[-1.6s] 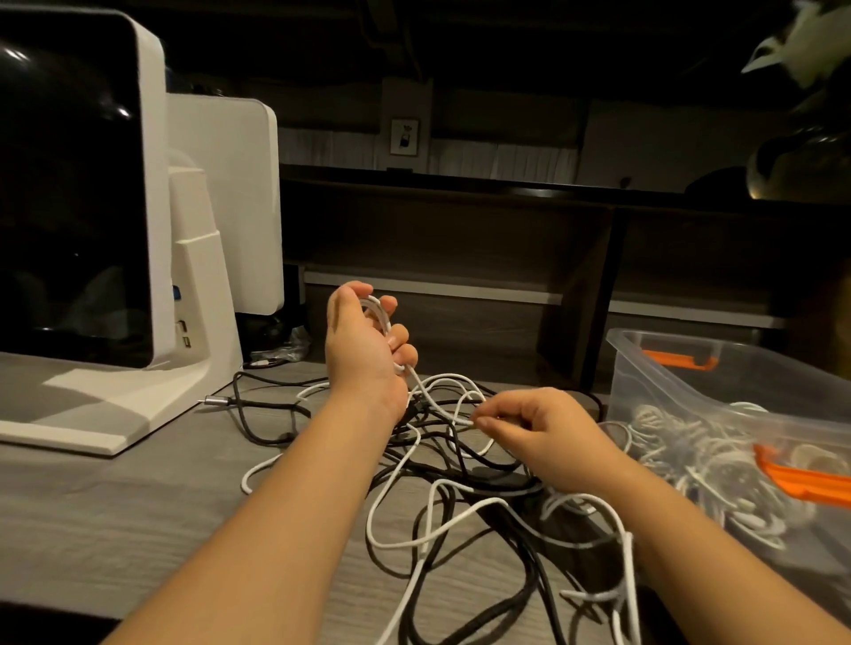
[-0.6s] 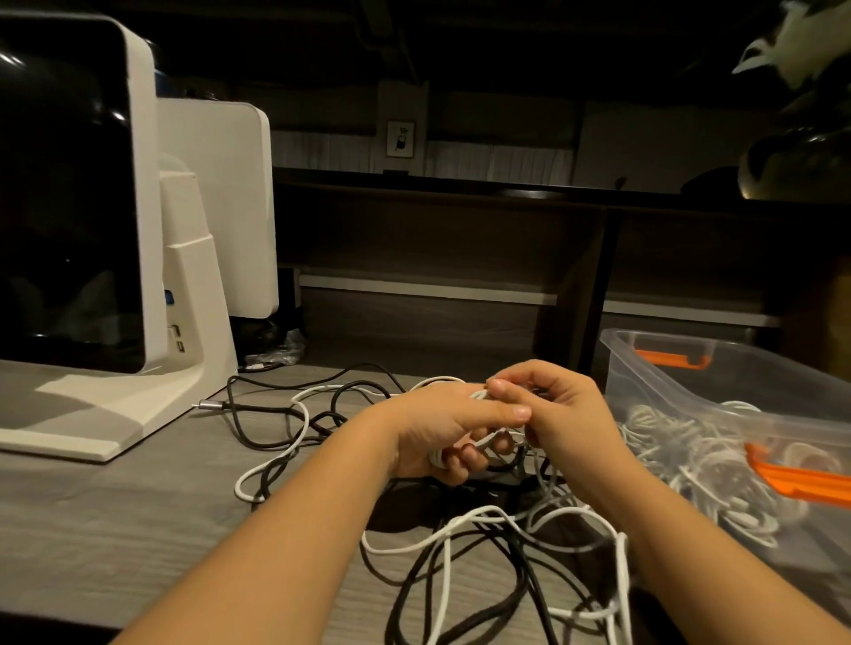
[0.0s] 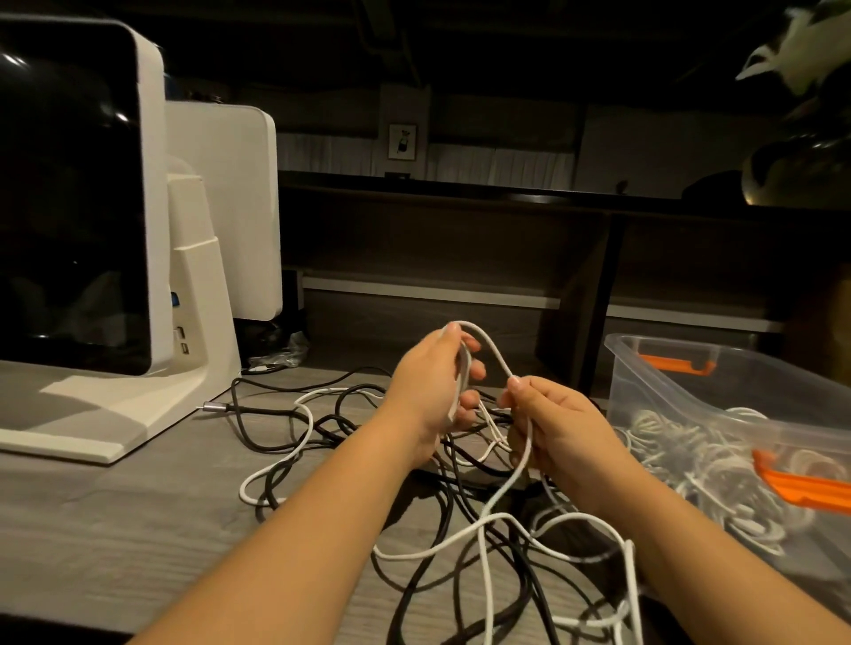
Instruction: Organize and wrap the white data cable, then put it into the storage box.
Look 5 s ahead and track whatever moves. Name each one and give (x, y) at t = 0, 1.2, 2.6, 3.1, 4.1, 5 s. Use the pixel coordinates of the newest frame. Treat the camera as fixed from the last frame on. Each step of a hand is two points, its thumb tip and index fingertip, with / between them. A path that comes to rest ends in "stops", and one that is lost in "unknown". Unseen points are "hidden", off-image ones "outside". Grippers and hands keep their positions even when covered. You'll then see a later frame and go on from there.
white data cable: (468, 366) (397, 376) (472, 438) (485, 418) (425, 365) (454, 364)
left hand: (457, 325)/(484, 349) (332, 317)/(349, 301) (528, 384)/(523, 427) (531, 418)/(527, 421) (390, 315)/(415, 312) (450, 327)/(468, 333)
right hand: (507, 381)/(496, 410) (475, 439)/(457, 443) (491, 396)/(490, 394) (503, 381)/(497, 388) (466, 435)/(456, 444) (490, 421)/(477, 383)

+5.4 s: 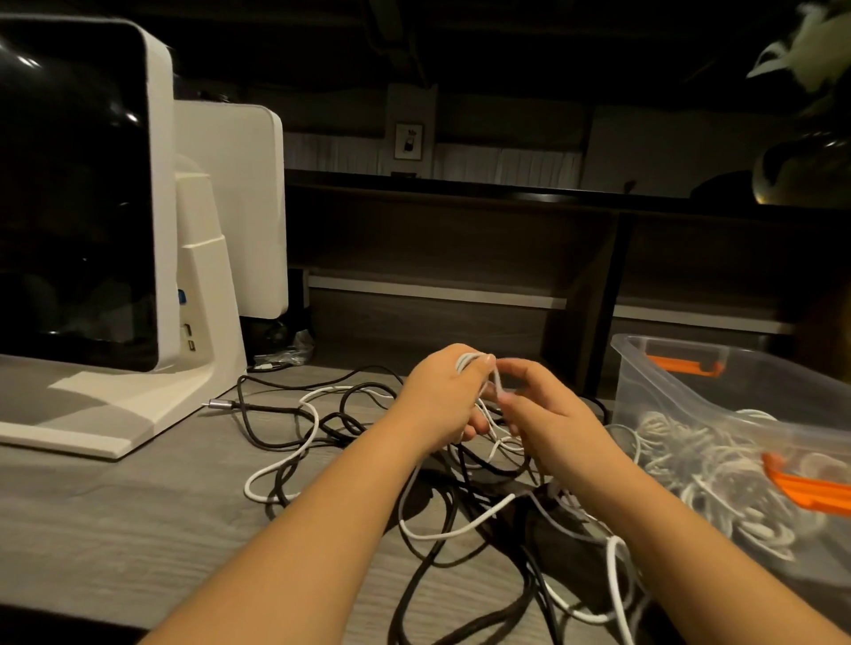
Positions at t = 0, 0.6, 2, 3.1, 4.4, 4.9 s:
white data cable: (479, 375) (502, 446) (487, 429) (479, 367) (523, 437) (526, 414)
left hand: (489, 351)/(497, 362) (539, 378)/(533, 414) (526, 438)/(535, 439) (505, 369)/(491, 379) (532, 416)/(535, 437) (526, 412)/(535, 434)
right hand: (494, 391)/(484, 359) (508, 393)/(509, 420) (505, 379)/(515, 421) (504, 395)/(494, 430) (506, 391)/(509, 391) (514, 386)/(516, 405)

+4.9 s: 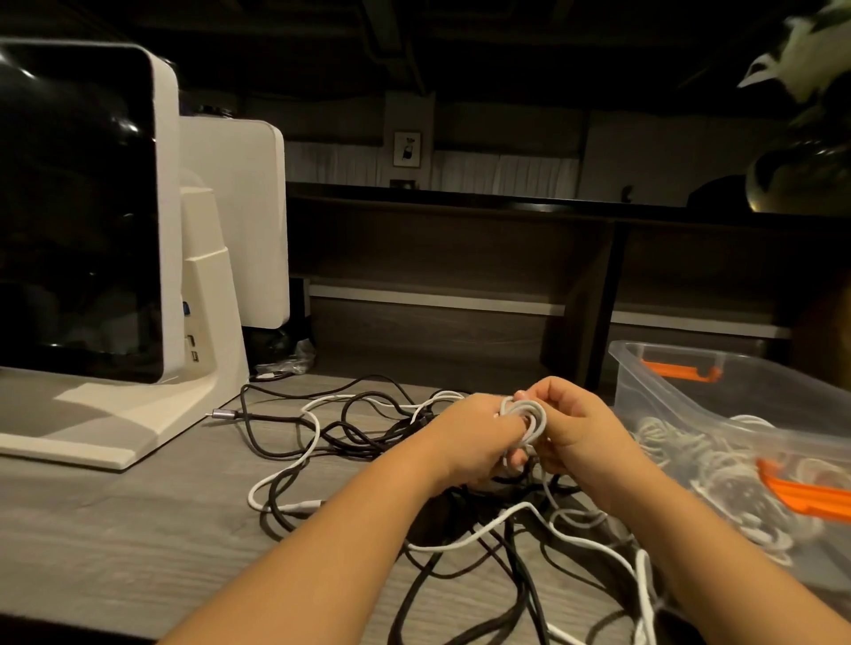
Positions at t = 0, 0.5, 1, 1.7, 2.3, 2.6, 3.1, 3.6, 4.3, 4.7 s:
white data cable: (524, 422) (477, 379) (473, 393) (531, 441) (490, 384) (478, 384) (492, 402) (483, 376) (500, 416) (498, 429)
left hand: (524, 420)/(533, 442) (472, 367)/(485, 389) (462, 385)/(466, 402) (564, 464)/(551, 399) (499, 376)/(509, 389) (484, 374)/(500, 358) (491, 369)/(516, 382) (498, 354)/(510, 371) (515, 378)/(515, 397) (518, 386)/(517, 405)
right hand: (512, 395)/(514, 413) (482, 426)/(479, 452) (484, 426)/(474, 427) (512, 412)/(511, 426) (498, 409)/(512, 427) (484, 416)/(483, 415) (494, 404)/(488, 403) (500, 393)/(489, 382) (503, 399)/(506, 384) (501, 405)/(497, 407)

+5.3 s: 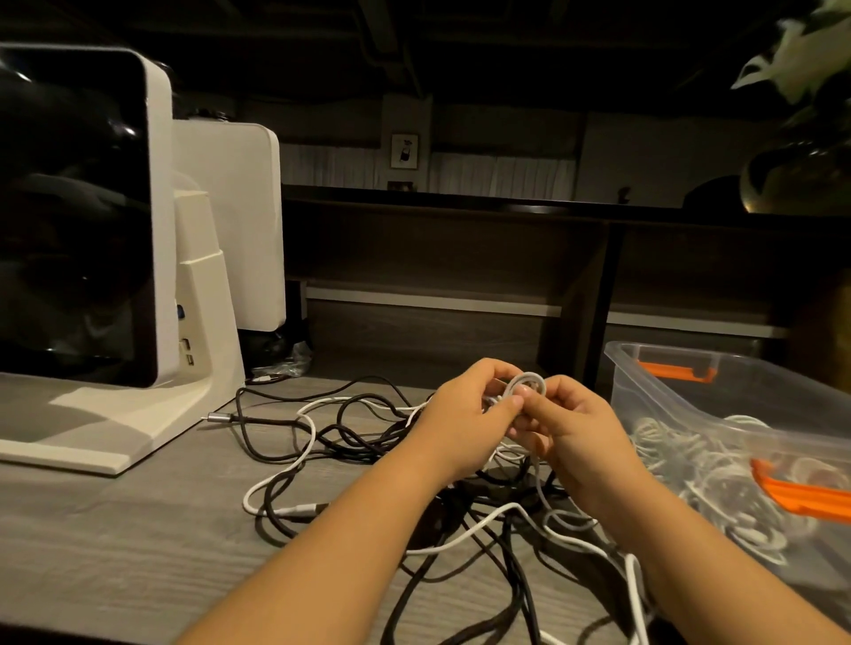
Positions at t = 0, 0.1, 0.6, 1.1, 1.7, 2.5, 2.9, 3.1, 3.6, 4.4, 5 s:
white data cable: (523, 394) (516, 392) (517, 393) (666, 343) hidden hidden hidden hidden hidden hidden hidden
white data cable: (504, 509) (504, 509) (504, 509) (504, 509) (504, 509) (504, 509) (558, 525) (510, 429) (492, 418) (561, 399) (491, 393)
left hand: (520, 389)/(528, 374) (515, 391)/(525, 373) (524, 403)/(540, 367) (679, 354)/(652, 332) (656, 353)/(655, 314) (493, 412)/(513, 408) (560, 532)/(572, 530) (518, 413)/(528, 423) (481, 390)/(516, 358) (496, 358)/(481, 331) (475, 371)/(512, 365)
right hand: (515, 392)/(511, 398) (515, 397)/(507, 398) (528, 385)/(526, 373) (698, 334)/(709, 331) (690, 343)/(679, 339) (530, 436)/(522, 438) (538, 432)/(531, 434) (537, 415)/(531, 431) (533, 442)/(517, 410) (538, 395)/(522, 441) (491, 420)/(506, 468)

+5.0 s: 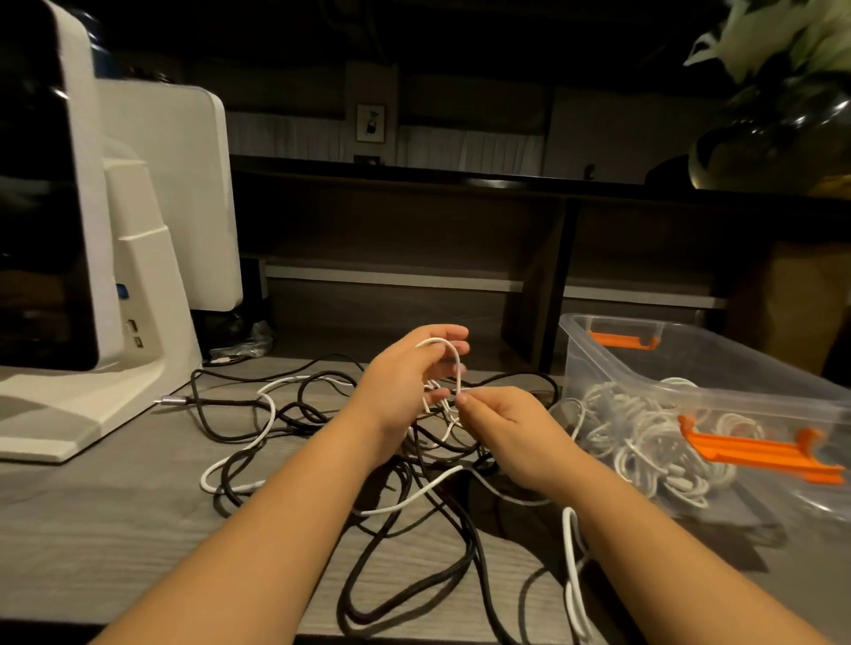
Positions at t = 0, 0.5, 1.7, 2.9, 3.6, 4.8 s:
white data cable: (455, 366) (448, 383) (448, 407) (453, 350) (379, 389) (429, 351)
left hand: (435, 344)/(470, 337) (442, 338)/(476, 354) (471, 339)/(473, 408) (422, 326)/(454, 362) (316, 292)/(345, 288) (402, 308)/(443, 324)
right hand: (451, 391)/(466, 435) (446, 397)/(450, 431) (451, 390)/(450, 383) (472, 372)/(469, 408) (441, 423)/(426, 422) (445, 387)/(440, 407)

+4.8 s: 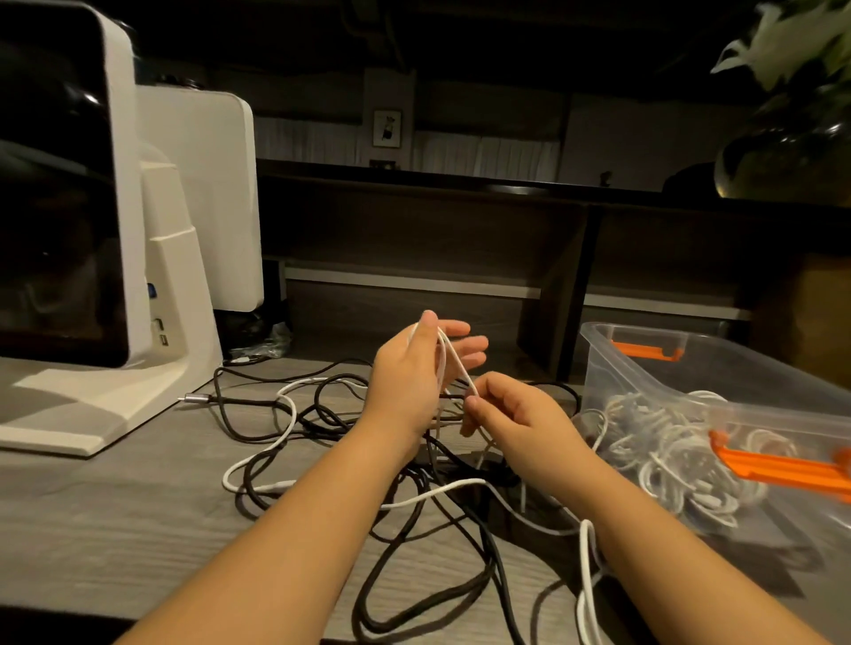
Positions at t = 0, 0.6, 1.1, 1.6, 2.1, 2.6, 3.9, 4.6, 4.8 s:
white data cable: (447, 356) (368, 359) (382, 413) (464, 425) (460, 387) (387, 351) (454, 423) (434, 354) (388, 342)
left hand: (424, 313)/(465, 330) (314, 294)/(351, 292) (353, 283)/(381, 302) (515, 427)/(503, 443) (480, 359)/(489, 395) (348, 292)/(378, 287) (513, 410)/(502, 428) (419, 327)/(446, 353) (354, 306)/(394, 313)
right hand: (465, 394)/(460, 413) (475, 399)/(463, 398) (432, 448)/(432, 464) (480, 383)/(479, 394) (494, 369)/(500, 405) (486, 389)/(487, 412) (480, 406)/(478, 403) (466, 406)/(463, 423) (473, 396)/(460, 422)

